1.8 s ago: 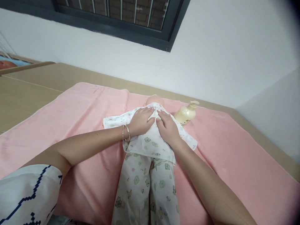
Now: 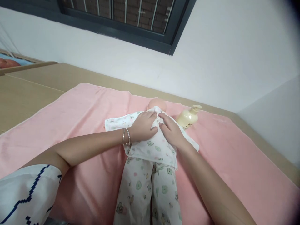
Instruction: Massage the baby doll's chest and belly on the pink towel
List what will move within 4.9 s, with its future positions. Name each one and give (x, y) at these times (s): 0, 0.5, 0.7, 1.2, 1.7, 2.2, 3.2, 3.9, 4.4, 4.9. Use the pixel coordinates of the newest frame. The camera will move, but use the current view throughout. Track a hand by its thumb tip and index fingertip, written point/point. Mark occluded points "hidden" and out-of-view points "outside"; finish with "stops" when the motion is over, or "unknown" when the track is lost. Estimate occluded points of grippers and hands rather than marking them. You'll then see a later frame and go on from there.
left hand: (155, 126)/(159, 119) (155, 119)/(158, 116) (155, 122)/(158, 117) (155, 126)/(160, 118) (156, 121)/(159, 118) (156, 121)/(156, 117) (156, 126)/(158, 117) (154, 118)/(156, 112) stops
right hand: (161, 123)/(155, 114) (161, 123)/(156, 113) (161, 123)/(156, 113) (161, 122)/(154, 111) (161, 123)/(155, 114) (162, 123)/(157, 118) (160, 121)/(156, 115) (158, 120)/(159, 112) (159, 121)/(158, 113) (176, 115)/(177, 99)

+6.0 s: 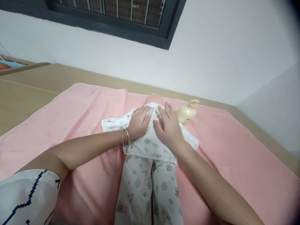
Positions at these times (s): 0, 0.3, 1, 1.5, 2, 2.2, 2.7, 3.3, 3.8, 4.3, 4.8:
left hand: (149, 113)/(152, 108) (150, 113)/(152, 109) (175, 90)/(185, 98) (178, 93)/(192, 98) (175, 122)/(174, 111) (165, 152)/(158, 125) (152, 107)/(172, 109) (151, 116)/(153, 108) stops
right hand: (156, 119)/(156, 106) (150, 124)/(149, 113) (184, 109)/(196, 92) (165, 115)/(170, 95) (137, 148)/(144, 110) (128, 173)/(118, 140) (149, 126)/(147, 107) (152, 121)/(151, 111) (157, 118)/(155, 109) (158, 117)/(158, 109) (157, 118)/(158, 110)

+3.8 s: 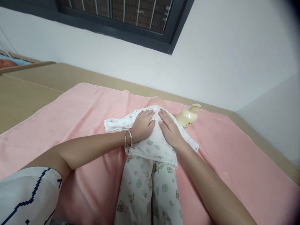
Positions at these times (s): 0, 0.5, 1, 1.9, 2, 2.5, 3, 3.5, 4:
left hand: (153, 119)/(156, 112) (153, 118)/(156, 113) (154, 118)/(156, 113) (152, 118)/(152, 111) (153, 120)/(154, 113) (154, 117)/(155, 113) (153, 118)/(154, 118) (154, 122)/(159, 119) (154, 118)/(156, 117)
right hand: (159, 121)/(157, 111) (160, 120)/(160, 112) (159, 121)/(160, 112) (158, 123)/(157, 116) (158, 121)/(158, 114) (158, 124)/(156, 116) (159, 126)/(154, 120) (158, 121)/(153, 118) (157, 123)/(155, 114)

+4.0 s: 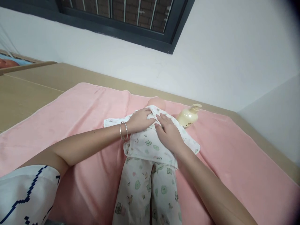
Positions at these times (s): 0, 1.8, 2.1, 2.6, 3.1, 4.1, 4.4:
right hand: (157, 123)/(155, 114) (159, 122)/(156, 115) (158, 120)/(156, 112) (158, 120)/(155, 118) (159, 120)/(155, 114) (158, 124)/(154, 123) (160, 119)/(158, 112)

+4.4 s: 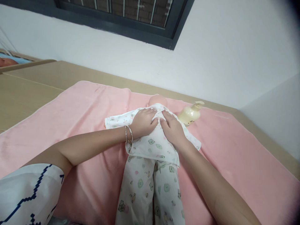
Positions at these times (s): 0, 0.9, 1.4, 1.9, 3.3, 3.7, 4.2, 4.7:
right hand: (161, 117)/(160, 110) (160, 121)/(159, 114) (160, 118)/(157, 116) (161, 116)/(157, 114) (161, 117)/(158, 109) (161, 118)/(158, 111) (164, 118)/(165, 105) (158, 120)/(158, 108)

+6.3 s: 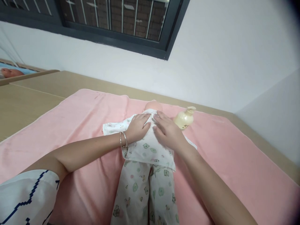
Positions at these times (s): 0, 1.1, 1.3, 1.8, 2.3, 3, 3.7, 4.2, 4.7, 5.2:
right hand: (155, 126)/(152, 115) (159, 122)/(163, 103) (159, 127)/(162, 102) (155, 123)/(157, 108) (154, 123)/(156, 116) (154, 126)/(153, 121) (154, 125)/(155, 119) (154, 124)/(152, 120) (155, 121)/(153, 119) (154, 122)/(155, 115)

